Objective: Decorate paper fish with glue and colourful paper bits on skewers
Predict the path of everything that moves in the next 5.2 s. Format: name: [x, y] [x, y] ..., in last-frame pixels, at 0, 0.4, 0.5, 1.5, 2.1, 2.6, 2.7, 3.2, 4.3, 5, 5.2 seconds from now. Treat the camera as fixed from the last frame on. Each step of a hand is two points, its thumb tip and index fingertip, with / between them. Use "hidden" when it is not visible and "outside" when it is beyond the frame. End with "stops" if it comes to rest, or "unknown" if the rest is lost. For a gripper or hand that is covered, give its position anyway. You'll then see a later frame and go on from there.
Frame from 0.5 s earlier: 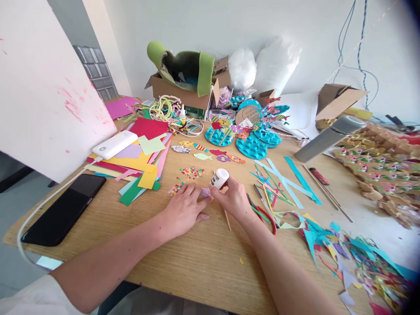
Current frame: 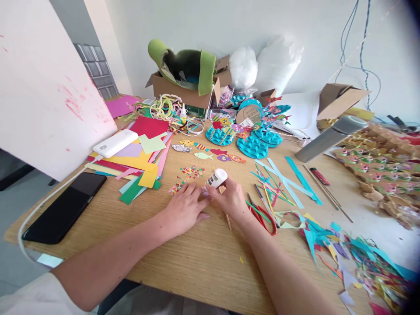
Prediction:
small white glue bottle: [217, 179] [215, 180] [218, 179] [221, 178] [215, 180] [215, 179] [217, 178] [236, 169] [239, 181] stops
green paper strip: [259, 212] [259, 212] [259, 212] [259, 212] [259, 212] [259, 212] [259, 212] hidden [239, 197] [219, 179] [218, 178]
left hand: [207, 216]/[211, 198] [207, 216]/[210, 199] [207, 215]/[211, 198] [208, 216]/[212, 198] [206, 216]/[211, 200] [207, 215]/[211, 200] [207, 216]/[212, 200] [208, 215]/[213, 200] [202, 197]/[201, 197] [197, 195]/[195, 192] [196, 194]/[196, 193]
right hand: [208, 186]/[213, 185] [209, 187]/[215, 186] [209, 186]/[216, 186] [215, 186]/[219, 185] [207, 187]/[212, 185] [209, 186]/[214, 184] [211, 184]/[215, 183] [225, 174]/[228, 168] [247, 200]/[246, 203] [224, 179]/[220, 173] [225, 184]/[216, 177]

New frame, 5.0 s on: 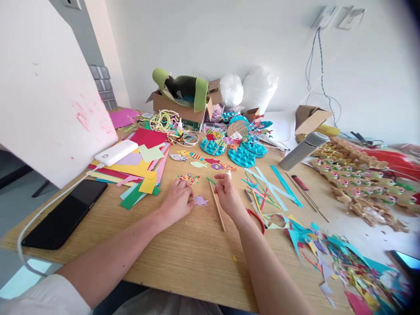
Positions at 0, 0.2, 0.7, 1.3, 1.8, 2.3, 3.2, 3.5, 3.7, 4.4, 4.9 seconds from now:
purple paper fish: [201, 201] [201, 201] [200, 201] [199, 199] [200, 200] [197, 188] [193, 180] [194, 180] [193, 180] [195, 183] [195, 183]
green paper strip: [213, 183] [212, 183] [211, 182] [211, 182] [210, 181] [207, 182] [197, 186] [191, 189] [192, 190] [189, 189] [188, 190]
left hand: [193, 200]/[192, 197] [193, 199]/[193, 198] [193, 198]/[193, 199] [192, 198]/[193, 199] [192, 199]/[195, 196] [195, 192]/[193, 192] [192, 186]/[193, 188] stops
right hand: [218, 183]/[214, 178] [218, 189]/[211, 182] [209, 197]/[204, 198] [205, 193]/[202, 197] [205, 193]/[202, 199] [222, 181]/[220, 172] [202, 187]/[199, 194] [197, 191]/[196, 197] stops

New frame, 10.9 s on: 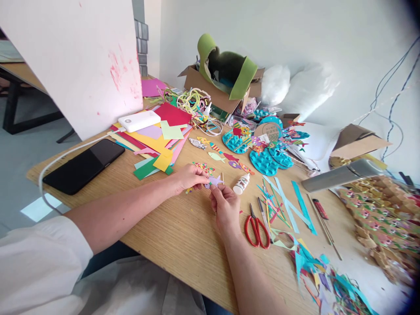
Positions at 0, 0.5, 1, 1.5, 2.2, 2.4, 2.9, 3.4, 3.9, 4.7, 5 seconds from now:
purple paper fish: [214, 182] [214, 181] [213, 178] [214, 179] [213, 177] [213, 177] [212, 175] [209, 168] [217, 182] stops
green paper strip: hidden hidden [211, 185] [212, 188] [213, 200] [213, 199] [211, 196] [207, 182] [209, 203] stops
left hand: [211, 182]/[209, 184] [211, 182]/[209, 184] [208, 177]/[207, 180] [212, 181]/[211, 183] [210, 181]/[208, 183] [209, 180]/[206, 182] [208, 177]/[205, 179] [207, 171]/[206, 173] [213, 183]/[210, 184] stops
right hand: [212, 184]/[212, 191] [212, 183]/[212, 191] [215, 182]/[211, 189] [211, 185]/[211, 189] [209, 186]/[206, 190] [208, 186]/[205, 190] [206, 186]/[202, 191] [202, 189]/[197, 199] [211, 184]/[209, 191] [210, 186]/[209, 191] [208, 187]/[208, 192]

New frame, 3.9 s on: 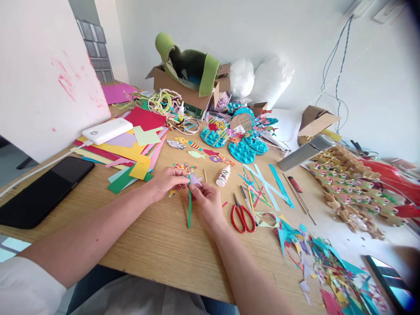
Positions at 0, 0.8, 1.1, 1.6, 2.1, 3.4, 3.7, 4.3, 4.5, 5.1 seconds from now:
purple paper fish: [195, 180] [194, 181] [193, 180] [195, 179] [193, 175] [179, 159] [176, 158] [178, 158] [179, 159] [180, 160]
green paper strip: [190, 203] [191, 203] [191, 202] [193, 200] [194, 195] [194, 168] [190, 166] [191, 166] stops
red-handled scissors: [241, 214] [241, 214] [241, 214] [241, 214] [241, 214] [237, 212] [207, 176] [188, 187] stops
left hand: [192, 182]/[189, 183] [191, 181]/[189, 182] [190, 180]/[188, 181] [190, 180]/[189, 182] [188, 176]/[188, 178] [180, 165]/[177, 165] [178, 165]/[176, 162] [179, 166]/[179, 162] [180, 168]/[180, 162] [182, 169]/[183, 164]
right hand: [189, 184]/[189, 191] [188, 185]/[190, 190] [186, 187]/[189, 191] [188, 185]/[191, 191] [187, 186]/[189, 191] [239, 208]/[243, 214] [207, 179]/[207, 176] [185, 189]/[188, 191] stops

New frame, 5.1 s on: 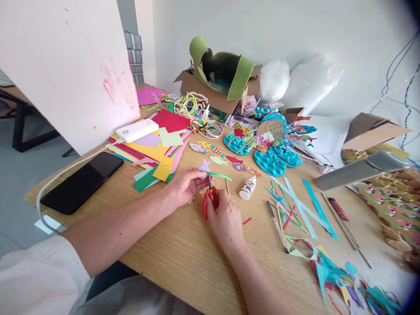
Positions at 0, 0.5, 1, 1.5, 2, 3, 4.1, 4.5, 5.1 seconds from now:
purple paper fish: [205, 166] [205, 167] [205, 168] [206, 167] [205, 167] [218, 185] [210, 179] stops
green paper strip: [219, 175] [221, 173] [220, 174] [222, 173] [224, 188] [224, 188] [224, 188] [224, 189] [224, 192]
red-handled scissors: [211, 196] [211, 195] [211, 195] [211, 194] [218, 193] [230, 192] [220, 235] stops
left hand: [206, 176]/[207, 171] [207, 176]/[207, 173] [208, 176]/[208, 173] [207, 176]/[209, 173] [208, 176]/[207, 173] [213, 185]/[211, 184] [208, 177]/[204, 176] stops
right hand: [208, 197]/[211, 200] [210, 197]/[213, 199] [210, 197]/[211, 199] [210, 197]/[211, 200] [214, 192]/[216, 196] [217, 190]/[224, 190] [227, 203]/[226, 207] [222, 186]/[219, 186] [222, 193]/[219, 192]

